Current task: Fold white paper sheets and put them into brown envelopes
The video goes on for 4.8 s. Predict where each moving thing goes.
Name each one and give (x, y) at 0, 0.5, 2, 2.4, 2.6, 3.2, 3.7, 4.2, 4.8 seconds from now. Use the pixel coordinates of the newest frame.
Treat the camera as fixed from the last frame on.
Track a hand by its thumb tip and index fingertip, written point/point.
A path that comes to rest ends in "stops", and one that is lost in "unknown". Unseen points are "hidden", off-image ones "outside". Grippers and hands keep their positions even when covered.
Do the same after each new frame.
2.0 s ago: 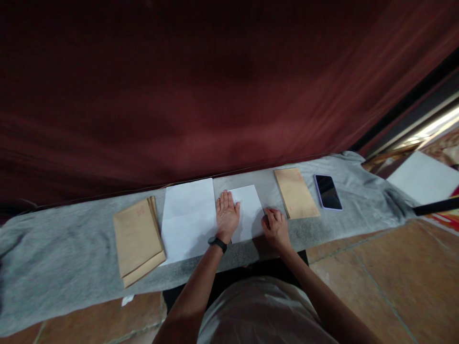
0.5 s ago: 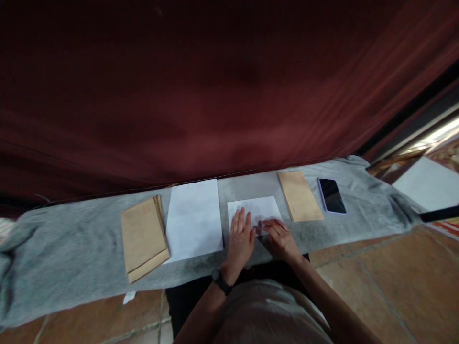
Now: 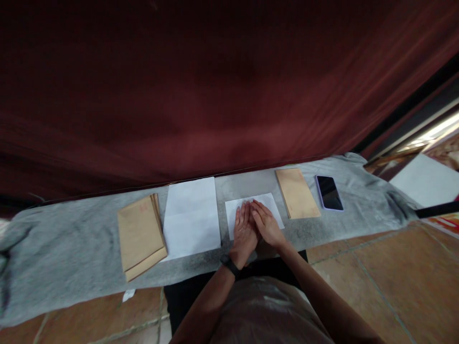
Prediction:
left hand: (254, 223)/(254, 206) (250, 219)/(248, 204) (258, 245)/(260, 230) (253, 241)/(257, 228) (254, 229)/(256, 216) (253, 231)/(253, 217) (242, 230)/(236, 214) (249, 216)/(243, 201) unknown
right hand: (254, 215)/(249, 205) (255, 212)/(255, 200) (250, 212)/(247, 202) (260, 241)/(254, 227) (260, 244)/(253, 231) (261, 237)/(254, 226) (260, 217)/(262, 203) (263, 218)/(265, 203) (255, 212)/(254, 199)

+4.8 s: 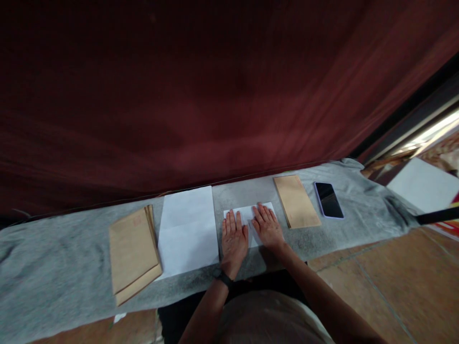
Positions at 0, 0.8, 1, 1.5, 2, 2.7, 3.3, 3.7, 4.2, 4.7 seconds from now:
right hand: (254, 222)/(253, 209) (261, 223)/(266, 207) (261, 223)/(266, 207) (255, 252)/(252, 234) (267, 254)/(268, 234) (254, 237)/(250, 224) (255, 221)/(253, 208) (255, 220)/(254, 208) (255, 220)/(256, 206) (258, 220)/(262, 204)

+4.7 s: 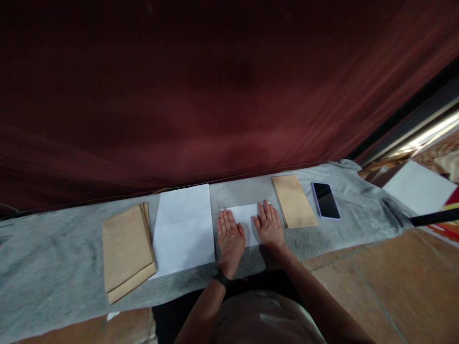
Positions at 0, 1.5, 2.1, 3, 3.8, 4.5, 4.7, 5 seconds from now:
folded white paper sheet: (248, 226) (248, 225) (240, 216) (242, 229) stops
left hand: (238, 227)/(230, 211) (243, 253)/(231, 235) (224, 261)/(221, 243) (241, 217)/(237, 203) (231, 262)/(242, 246) stops
right hand: (255, 219)/(260, 204) (267, 227)/(271, 231) (261, 235)/(251, 230) (260, 257)/(247, 247) (251, 252)/(241, 239) (229, 232)/(222, 223) (238, 217)/(233, 206) (262, 230)/(251, 223)

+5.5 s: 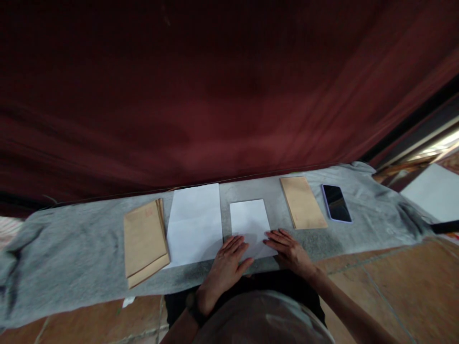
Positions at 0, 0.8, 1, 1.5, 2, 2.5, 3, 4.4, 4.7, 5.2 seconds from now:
folded white paper sheet: (251, 228) (251, 228) (253, 231) (252, 225) (251, 220) stops
left hand: (251, 259)/(252, 245) (241, 253)/(247, 247) (239, 253)/(244, 251) (237, 235)/(238, 239) (237, 220)/(236, 221) (236, 217)/(234, 219) (236, 217)/(234, 217) (259, 236)/(253, 217) (253, 237)/(247, 219) (243, 235)/(251, 222)
right hand: (278, 252)/(264, 243) (275, 252)/(265, 243) (275, 253)/(266, 244) (272, 232)/(270, 237) (268, 220)/(269, 223) (268, 217)/(270, 221) (260, 222)/(259, 210) (255, 240)/(252, 221) (264, 235)/(265, 218) (261, 234)/(261, 219)

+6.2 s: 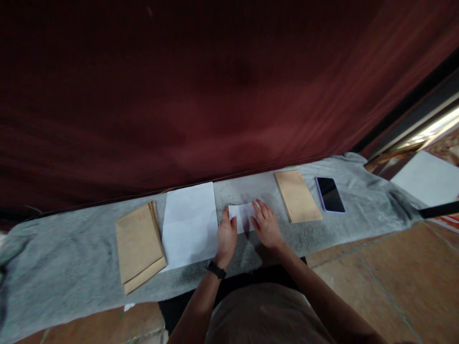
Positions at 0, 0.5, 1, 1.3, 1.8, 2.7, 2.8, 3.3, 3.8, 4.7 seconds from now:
left hand: (233, 218)/(229, 209) (251, 227)/(247, 211) (249, 229)/(242, 212) (245, 230)/(241, 214) (254, 237)/(252, 219) (252, 230)/(247, 214) (253, 231)/(247, 213) (249, 230)/(245, 212) (253, 226)/(251, 209) (241, 222)/(236, 207)
right hand: (253, 218)/(252, 203) (249, 231)/(243, 215) (256, 228)/(255, 212) (258, 229)/(259, 212) (259, 226)/(258, 210) (251, 220)/(248, 206) (251, 220)/(250, 206) (259, 220)/(261, 205) unknown

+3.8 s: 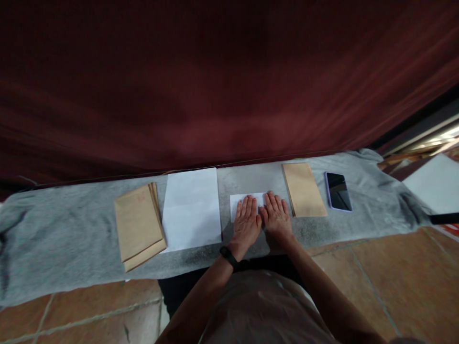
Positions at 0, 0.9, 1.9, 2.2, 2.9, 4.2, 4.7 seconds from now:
left hand: (255, 216)/(254, 200) (243, 212)/(239, 196) (248, 212)/(242, 197) (270, 222)/(266, 205) (251, 224)/(243, 206) (249, 231)/(250, 214) (248, 234)/(247, 216)

